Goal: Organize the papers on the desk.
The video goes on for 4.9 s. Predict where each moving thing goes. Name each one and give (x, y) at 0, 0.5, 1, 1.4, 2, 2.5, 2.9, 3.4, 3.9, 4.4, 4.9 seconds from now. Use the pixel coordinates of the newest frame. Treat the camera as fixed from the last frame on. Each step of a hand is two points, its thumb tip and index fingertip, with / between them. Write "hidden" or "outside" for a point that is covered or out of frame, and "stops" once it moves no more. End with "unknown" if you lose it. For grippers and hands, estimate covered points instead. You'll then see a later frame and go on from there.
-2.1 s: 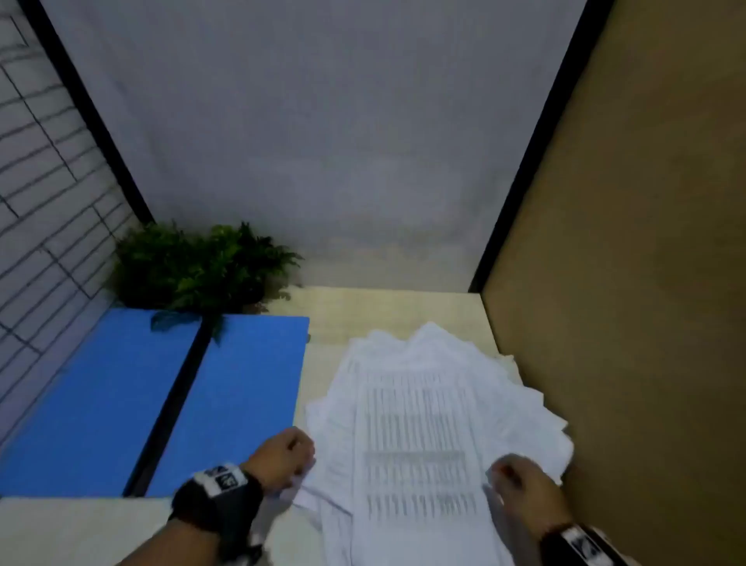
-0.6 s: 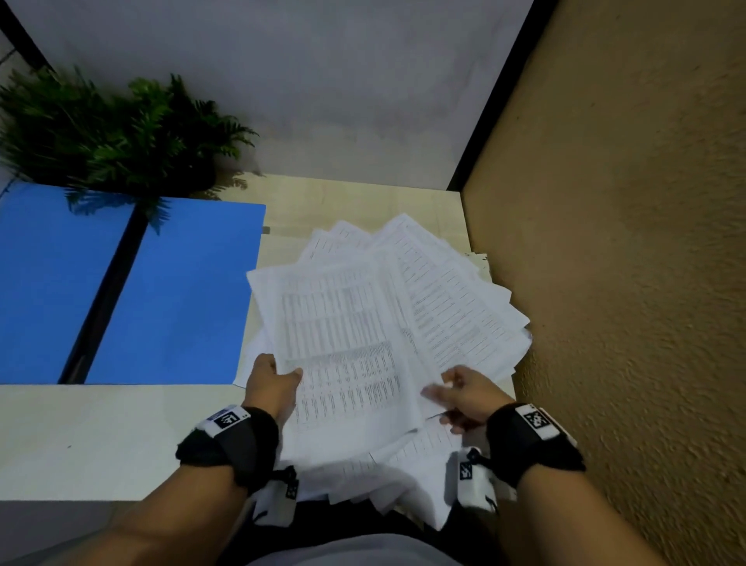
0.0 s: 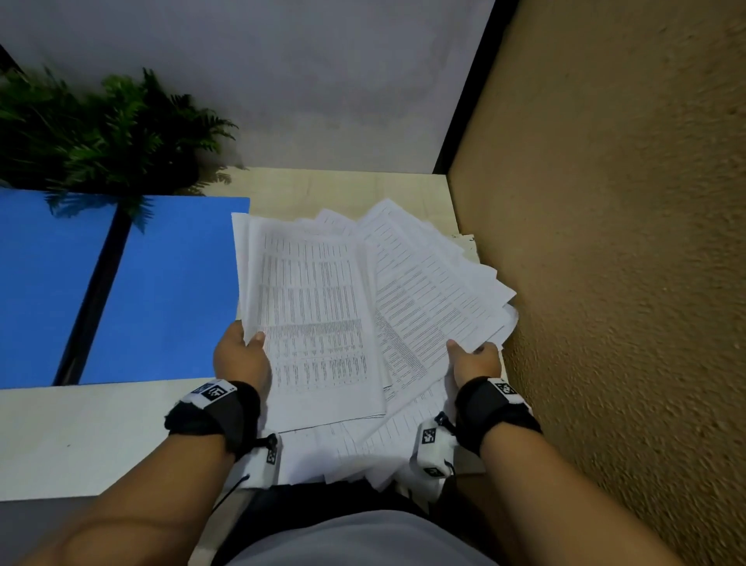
stack of white printed papers: (315, 324) (352, 378) (352, 345) (401, 348) (330, 344) (360, 375) (341, 364) (354, 364) (392, 359) (392, 332) (389, 347)
left hand: (257, 333)/(246, 332) (298, 360)/(286, 362) (303, 316)/(288, 316) (369, 331)/(357, 320) (277, 344)/(271, 340) (308, 377)/(305, 350) (284, 363)/(281, 341) (311, 367)/(309, 341) (304, 304)/(286, 284) (305, 348)/(302, 313) (297, 322)/(277, 323)
right hand: (452, 341)/(467, 346) (441, 333)/(455, 333) (472, 333)/(471, 326) (463, 337)/(453, 341) (470, 357)/(474, 347) (425, 330)/(418, 348) (458, 321)/(466, 326) (413, 313)/(405, 329) (441, 355)/(452, 358) (429, 324)/(456, 318) (434, 327)/(447, 326)

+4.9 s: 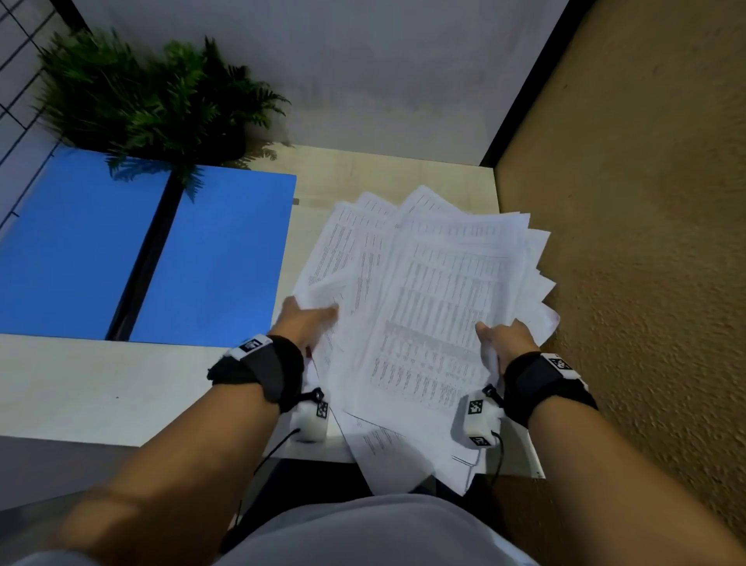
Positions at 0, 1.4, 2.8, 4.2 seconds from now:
stack of white printed papers: (425, 338) (440, 345) (412, 350) (367, 364)
left hand: (338, 304)/(316, 303) (365, 299)/(357, 286) (345, 320)/(354, 298) (322, 347)/(316, 330)
right hand: (474, 323)/(485, 324) (490, 332)/(495, 319) (454, 328)/(457, 310) (554, 316)/(549, 322)

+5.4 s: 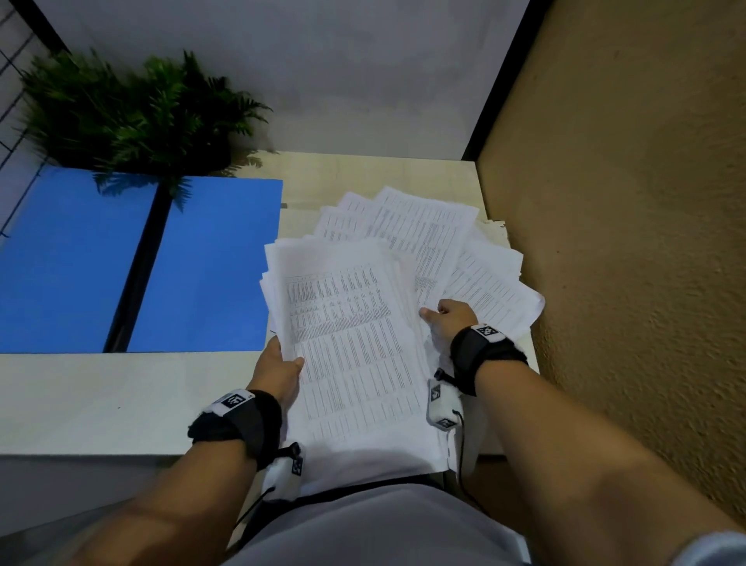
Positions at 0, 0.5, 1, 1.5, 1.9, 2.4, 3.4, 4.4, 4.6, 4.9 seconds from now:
stack of white printed papers: (350, 356) (357, 348) (373, 350) (368, 355) (366, 353) (366, 349) (334, 284) (387, 299) (376, 292) (321, 292)
left hand: (297, 359)/(291, 338) (306, 341)/(302, 330) (317, 349)/(314, 330) (327, 354)/(306, 332) (310, 339)/(305, 337) (328, 350)/(300, 337) (286, 287)/(280, 283) (360, 315)/(338, 286) (348, 307)/(338, 291) (289, 291)/(270, 295)
right hand: (420, 306)/(444, 317) (550, 244)/(584, 218) (459, 331)/(454, 320) (476, 357)/(467, 359) (486, 331)/(485, 336) (420, 343)/(428, 340) (441, 311)/(457, 309) (426, 314)/(432, 304) (422, 303)/(422, 294) (424, 357)/(454, 311)

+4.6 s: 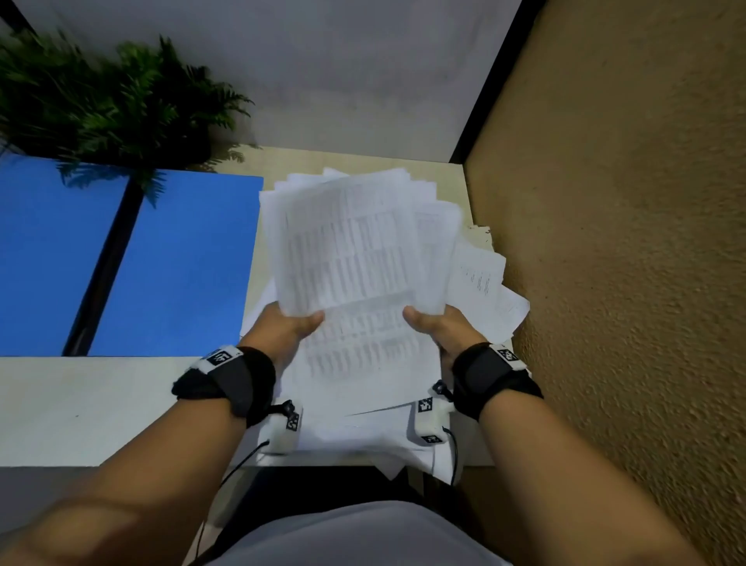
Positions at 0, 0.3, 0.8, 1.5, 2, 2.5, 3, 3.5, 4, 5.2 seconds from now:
stack of white printed papers: (356, 298) (300, 296) (304, 287) (299, 309) (309, 345) (317, 353) (315, 365) (326, 355) (364, 356) (361, 355)
left hand: (326, 313)/(316, 296) (264, 295)/(245, 298) (270, 292)/(257, 301) (260, 307)/(238, 320) (267, 343)/(245, 355) (281, 347)/(276, 333) (285, 336)/(272, 333) (278, 340)/(275, 341) (325, 342)/(301, 339) (310, 361)/(302, 347)
right hand: (402, 311)/(403, 301) (403, 366)/(436, 318) (446, 307)/(432, 292) (453, 250)/(458, 248) (402, 300)/(408, 293) (478, 218)/(491, 200) (375, 339)/(367, 328) (419, 315)/(417, 314) (444, 304)/(431, 312) (487, 334)/(497, 330)

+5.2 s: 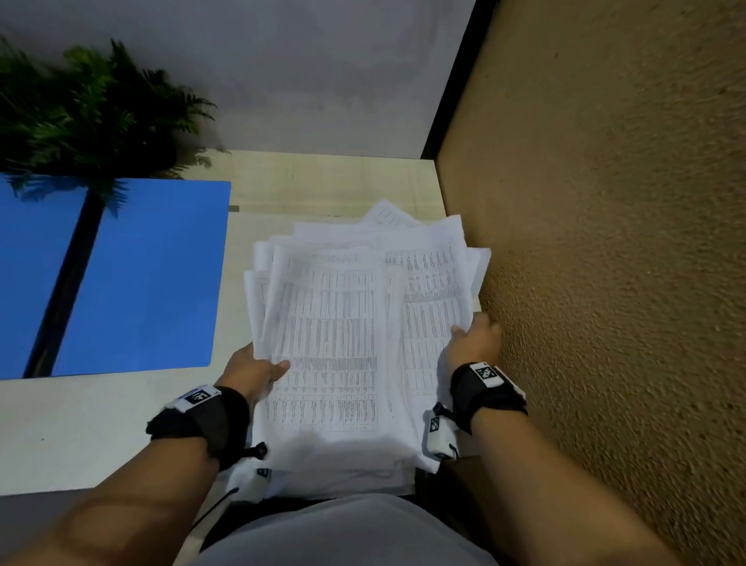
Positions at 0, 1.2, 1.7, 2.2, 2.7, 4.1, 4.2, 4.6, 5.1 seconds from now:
stack of white printed papers: (338, 356) (350, 327) (436, 296) (377, 329) (360, 335) (309, 353) (311, 352) (314, 359) (314, 373)
left hand: (286, 365)/(278, 351) (308, 323)/(308, 312) (272, 328)/(286, 304) (309, 302)/(315, 309) (334, 323)/(321, 297) (256, 337)/(246, 328) (260, 338)/(249, 327) (266, 343)/(256, 324) (241, 296)/(253, 307)
right hand: (461, 327)/(472, 323) (383, 340)/(399, 324) (475, 339)/(477, 320) (421, 351)/(424, 337) (415, 351)/(412, 326) (433, 320)/(450, 316) (443, 316)/(457, 319) (521, 284)/(518, 276) (485, 296)/(483, 293)

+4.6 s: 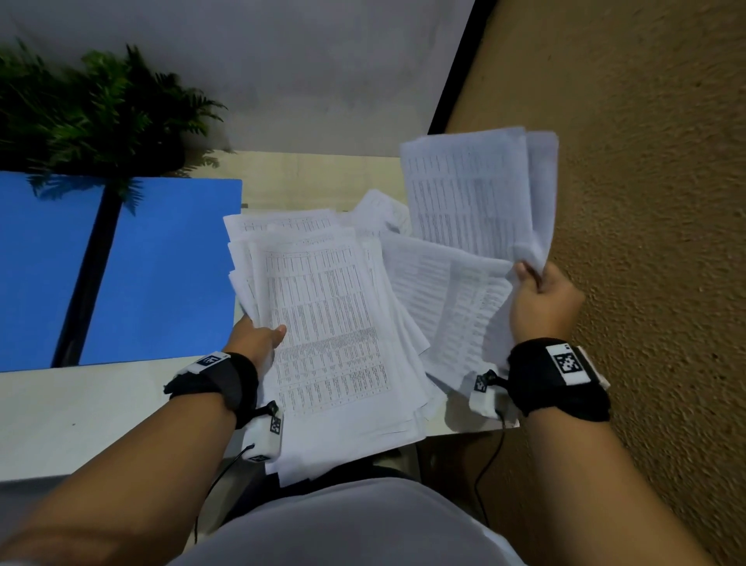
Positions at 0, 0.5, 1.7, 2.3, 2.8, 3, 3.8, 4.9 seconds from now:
stack of white printed papers: (329, 344) (332, 355) (333, 348) (338, 340) (350, 345) (334, 339) (335, 354) (357, 333)
left hand: (284, 330)/(273, 313) (265, 281)/(270, 296) (294, 350)/(275, 308) (300, 331)/(292, 309) (311, 321)/(299, 303) (288, 318)/(275, 298) (290, 342)/(277, 331) (310, 311)/(308, 306)
right hand: (525, 263)/(522, 257) (494, 274)/(491, 273) (404, 293)/(402, 291) (425, 300)/(416, 297) (419, 303)/(411, 306) (454, 300)/(446, 297) (422, 330)/(431, 329) (433, 288)/(437, 274)

